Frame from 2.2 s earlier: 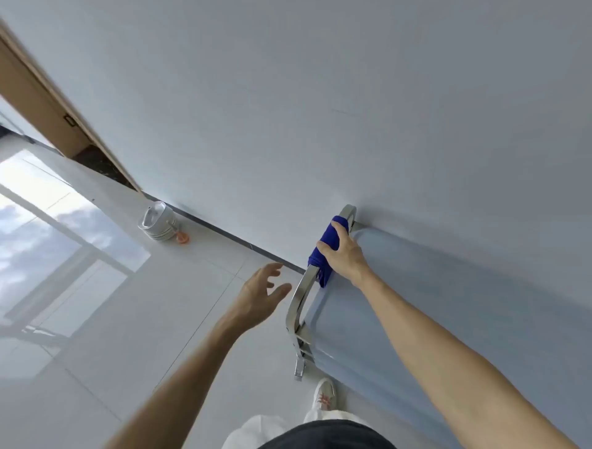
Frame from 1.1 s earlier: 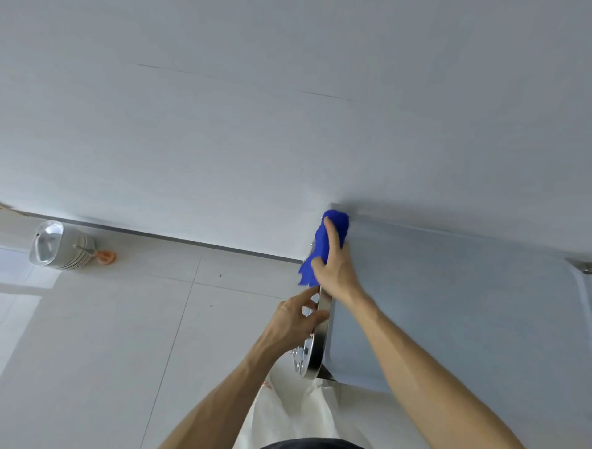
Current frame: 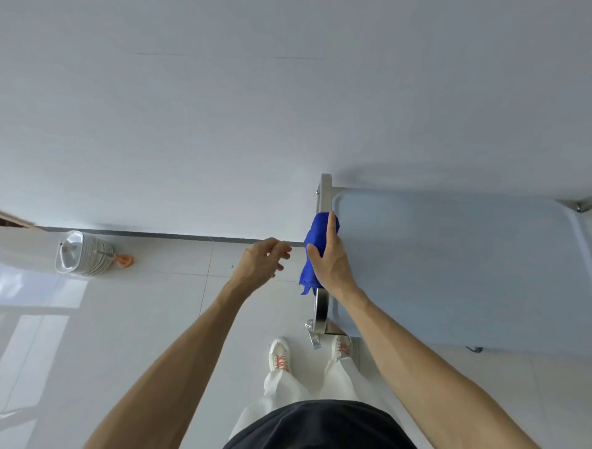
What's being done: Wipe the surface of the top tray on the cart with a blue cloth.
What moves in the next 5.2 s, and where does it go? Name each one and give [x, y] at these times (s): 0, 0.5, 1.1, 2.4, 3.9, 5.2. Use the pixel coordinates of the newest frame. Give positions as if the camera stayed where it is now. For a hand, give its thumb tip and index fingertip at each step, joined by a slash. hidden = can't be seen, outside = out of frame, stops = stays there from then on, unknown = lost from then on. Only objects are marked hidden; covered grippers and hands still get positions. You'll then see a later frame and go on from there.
blue cloth: [317, 248] [313, 302] [317, 314] [365, 313] [398, 341] [440, 331]
left hand: [284, 243]/[291, 252] [318, 252]/[320, 237] [319, 272]/[328, 259] [326, 268]/[330, 260] [331, 295]/[328, 273] [387, 316]/[387, 301]
right hand: [313, 244]/[334, 213] [306, 317]/[334, 289] [307, 321]/[321, 303] [353, 325]/[366, 293] [388, 359]/[388, 324] [414, 346]/[425, 319]

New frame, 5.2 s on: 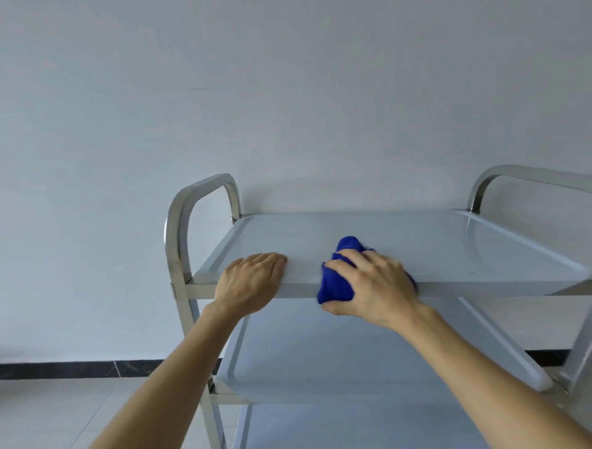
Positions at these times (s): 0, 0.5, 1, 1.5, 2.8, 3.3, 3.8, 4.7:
blue cloth: [350, 271] [413, 282] [342, 285] [420, 281] [384, 283] [354, 283] [390, 282] [484, 257]
left hand: [278, 261]/[284, 260] [250, 267]/[263, 259] [270, 254]/[270, 249] [263, 259]/[265, 269] [257, 255]/[261, 252] [301, 262]/[311, 257] [303, 261]/[310, 256] [399, 264]/[406, 261]
right hand: [325, 307]/[331, 268] [399, 320]/[398, 275] [322, 324]/[321, 275] [398, 311]/[400, 272] [361, 312]/[367, 273] [327, 309]/[340, 271] [359, 291]/[379, 272] [460, 249]/[506, 234]

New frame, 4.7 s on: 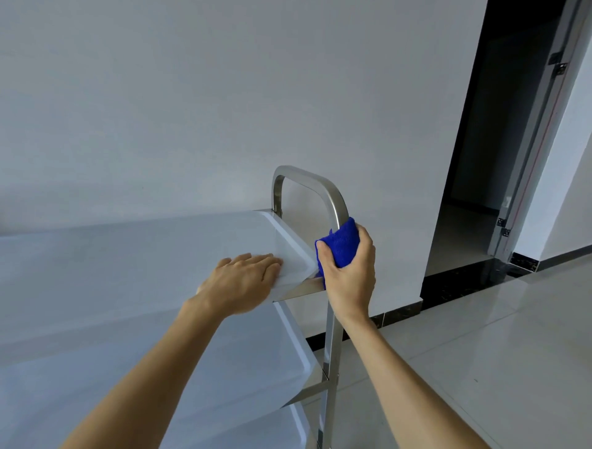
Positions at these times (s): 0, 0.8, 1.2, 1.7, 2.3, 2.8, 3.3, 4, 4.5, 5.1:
blue cloth: [340, 246] [331, 231] [319, 204] [303, 180] [288, 175] [279, 180] [286, 172] [245, 220] [246, 211] [252, 220]
left hand: [271, 264]/[280, 258] [268, 259]/[278, 259] [269, 260]/[273, 254] [261, 237]/[258, 231] [247, 235]/[246, 240] [247, 233]/[246, 239] [248, 240]/[246, 238] [197, 222]/[208, 214] [180, 235]/[180, 233] [171, 234]/[175, 232]
right hand: [321, 242]/[355, 224] [318, 229]/[344, 200] [307, 188]/[308, 175] [272, 178]/[281, 168] [283, 179]/[278, 171] [271, 173]/[270, 173] [282, 185]/[275, 171] [225, 214]/[229, 209] [222, 216]/[235, 212] [228, 232]/[237, 225]

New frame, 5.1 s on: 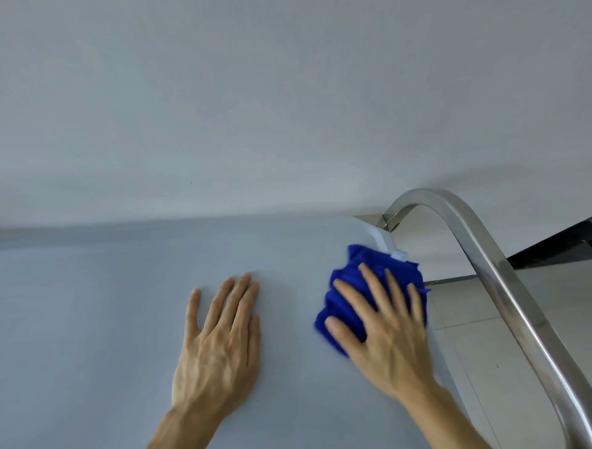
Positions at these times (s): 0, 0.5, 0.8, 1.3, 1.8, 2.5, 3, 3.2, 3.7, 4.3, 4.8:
blue cloth: [372, 296] [336, 332] [405, 352] [339, 425] [411, 358] [402, 372] outside [327, 352] [262, 393] [164, 271] [184, 276]
left hand: [251, 320]/[251, 288] [249, 321]/[248, 290] [252, 319]/[250, 287] [252, 319]/[251, 286] [254, 318]/[253, 286] outside/[130, 388] outside/[128, 389] [124, 444]/[134, 387] [125, 442]/[133, 388] [122, 435]/[128, 383] [70, 448]/[97, 399]
right hand: [333, 318]/[342, 283] [285, 372]/[295, 320] [373, 372]/[379, 329] outside/[292, 410] [380, 370]/[395, 332] [362, 373]/[385, 337] outside [280, 364]/[296, 321] [226, 439]/[226, 381] [108, 305]/[131, 268] [138, 310]/[159, 262]

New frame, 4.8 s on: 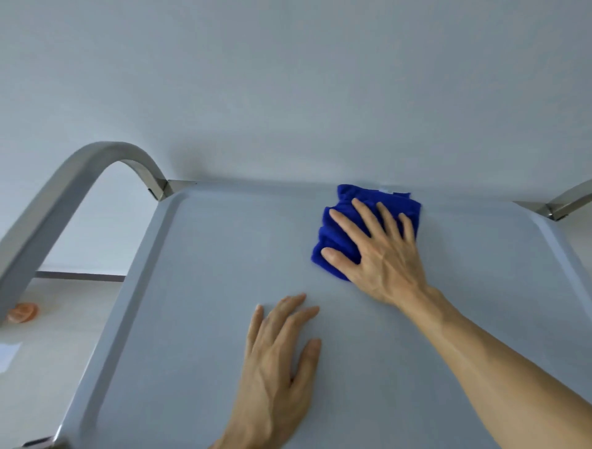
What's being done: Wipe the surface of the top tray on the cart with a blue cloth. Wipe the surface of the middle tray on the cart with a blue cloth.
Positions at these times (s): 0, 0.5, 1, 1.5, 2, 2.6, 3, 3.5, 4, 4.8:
blue cloth: [366, 230] [351, 217] [228, 224] [216, 200] [226, 261] [320, 284] [223, 344] [377, 415] [551, 419] outside
left hand: [312, 338]/[316, 310] [195, 313]/[195, 291] [192, 313]/[192, 290] [191, 314]/[192, 291] [139, 306]/[150, 296] [144, 304]/[168, 296] [124, 303]/[168, 290] [196, 318]/[205, 305] [219, 331]/[227, 312] outside
right hand: [330, 251]/[338, 216] [305, 222]/[327, 196] [200, 249]/[199, 222] [176, 210]/[195, 190] [190, 291]/[194, 256] [272, 296]/[293, 264] [166, 386]/[184, 332] outside/[330, 395] [514, 440]/[497, 381] outside

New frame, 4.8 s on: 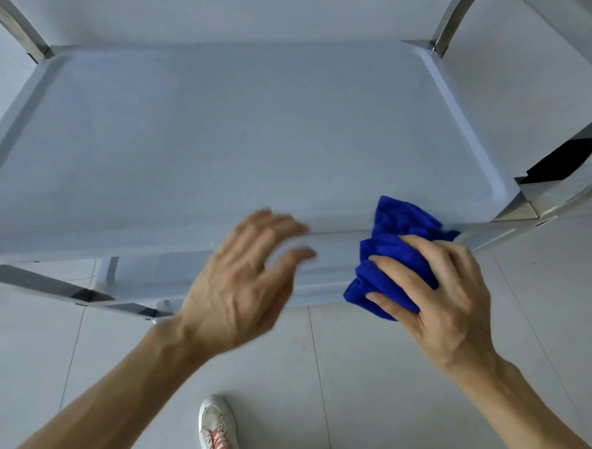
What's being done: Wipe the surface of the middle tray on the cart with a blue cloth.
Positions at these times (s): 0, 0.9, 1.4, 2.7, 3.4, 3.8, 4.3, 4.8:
blue cloth: [398, 261] [382, 238] [375, 252] [332, 205] [355, 161] [328, 198] [316, 156] [345, 241]
left hand: [286, 263]/[302, 248] [283, 266]/[286, 253] [284, 262]/[289, 247] [279, 249]/[284, 220] [280, 248]/[284, 220] [280, 248]/[283, 220] [281, 248]/[282, 229] [281, 251]/[282, 238]
right hand: [373, 276]/[381, 253] [356, 238]/[359, 220] [360, 258]/[355, 244] [309, 211]/[308, 195] [326, 159]/[331, 150] [317, 203]/[311, 191] [290, 158]/[293, 147] [336, 250]/[328, 233]

